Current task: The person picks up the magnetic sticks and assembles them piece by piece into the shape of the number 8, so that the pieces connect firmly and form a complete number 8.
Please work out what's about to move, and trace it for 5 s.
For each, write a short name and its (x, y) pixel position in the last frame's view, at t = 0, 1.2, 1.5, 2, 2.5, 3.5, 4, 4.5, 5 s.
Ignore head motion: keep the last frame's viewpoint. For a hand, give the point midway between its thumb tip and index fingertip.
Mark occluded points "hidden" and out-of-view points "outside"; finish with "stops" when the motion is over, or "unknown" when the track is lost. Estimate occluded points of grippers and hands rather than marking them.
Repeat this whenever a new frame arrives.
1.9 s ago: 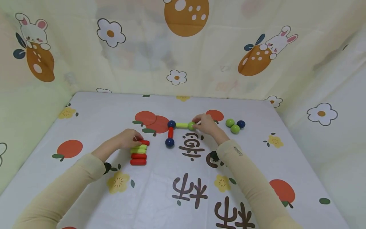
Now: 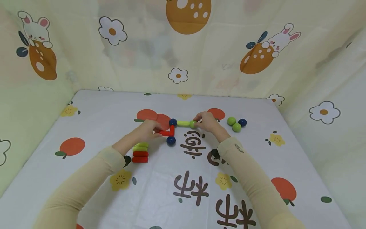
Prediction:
red magnetic stick: (166, 134) (183, 142) stops
left hand: (170, 133) (187, 141) (187, 141) (183, 141) stops
right hand: (199, 123) (199, 123) (199, 123) (199, 123) (199, 123) (209, 121) (226, 119) (234, 119) (235, 119)

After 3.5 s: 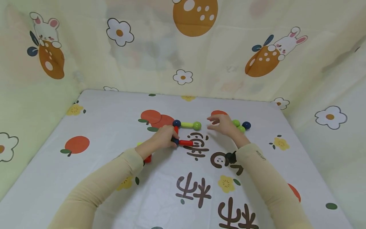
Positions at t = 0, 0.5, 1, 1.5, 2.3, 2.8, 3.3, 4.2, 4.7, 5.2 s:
green magnetic ball: (236, 123) (236, 123) (236, 123) (235, 124) (227, 125) (217, 131) (206, 138) (197, 143) stops
right hand: (213, 123) (230, 121) (238, 121) (239, 122) (231, 124) (222, 130) (211, 137) (204, 142) stops

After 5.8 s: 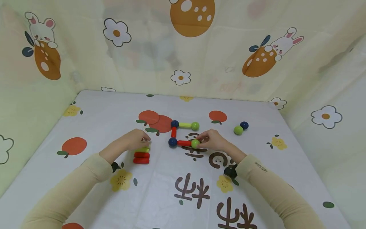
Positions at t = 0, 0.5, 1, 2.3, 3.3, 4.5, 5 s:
green magnetic stick: (144, 146) (144, 146) (144, 146) (176, 130) (190, 133) (195, 134) (195, 134)
left hand: (157, 142) (151, 144) (151, 144) (182, 130) (194, 133) (199, 134) (192, 132)

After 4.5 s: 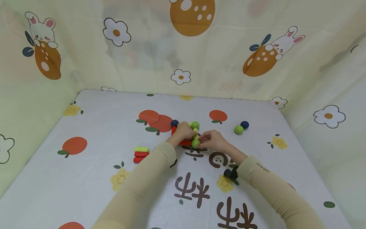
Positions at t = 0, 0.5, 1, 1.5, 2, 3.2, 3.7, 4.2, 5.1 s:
green magnetic stick: (141, 149) (141, 149) (141, 149) (141, 149) (141, 149) (141, 149) (144, 150) (144, 150) (157, 144)
left hand: (199, 134) (192, 132) (181, 141) (180, 139) (180, 135) (172, 139) (154, 148) (152, 149) (165, 140)

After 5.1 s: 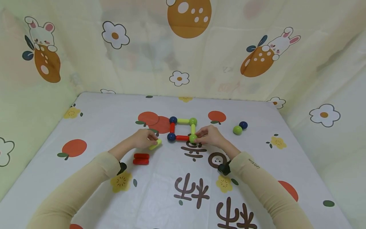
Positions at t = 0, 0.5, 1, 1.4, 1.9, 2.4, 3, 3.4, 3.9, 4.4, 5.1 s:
green magnetic stick: (156, 144) (166, 147) (170, 147) stops
green magnetic ball: (237, 130) (237, 130) (237, 130) (237, 130) (237, 130) (237, 130) (238, 130) (238, 130) (238, 130) (238, 130) (230, 135)
left hand: (164, 141) (173, 143) (177, 145) (178, 145) (178, 145) (178, 145) (178, 145) (178, 145) (178, 143) (178, 135) (179, 134)
right hand: (200, 137) (200, 137) (200, 138) (200, 137) (200, 137) (209, 133) (225, 128) (235, 126) (241, 126) (242, 128) (236, 132)

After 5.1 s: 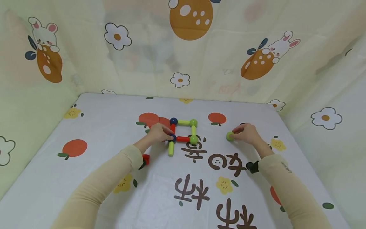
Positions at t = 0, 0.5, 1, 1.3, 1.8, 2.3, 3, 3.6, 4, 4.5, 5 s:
green magnetic ball: (230, 137) (216, 143) (202, 150) (194, 154) (184, 158) (171, 161) stops
right hand: (236, 134) (222, 140) (209, 147) (202, 151) (191, 155) (179, 157) (178, 154) (195, 139) (199, 139) stops

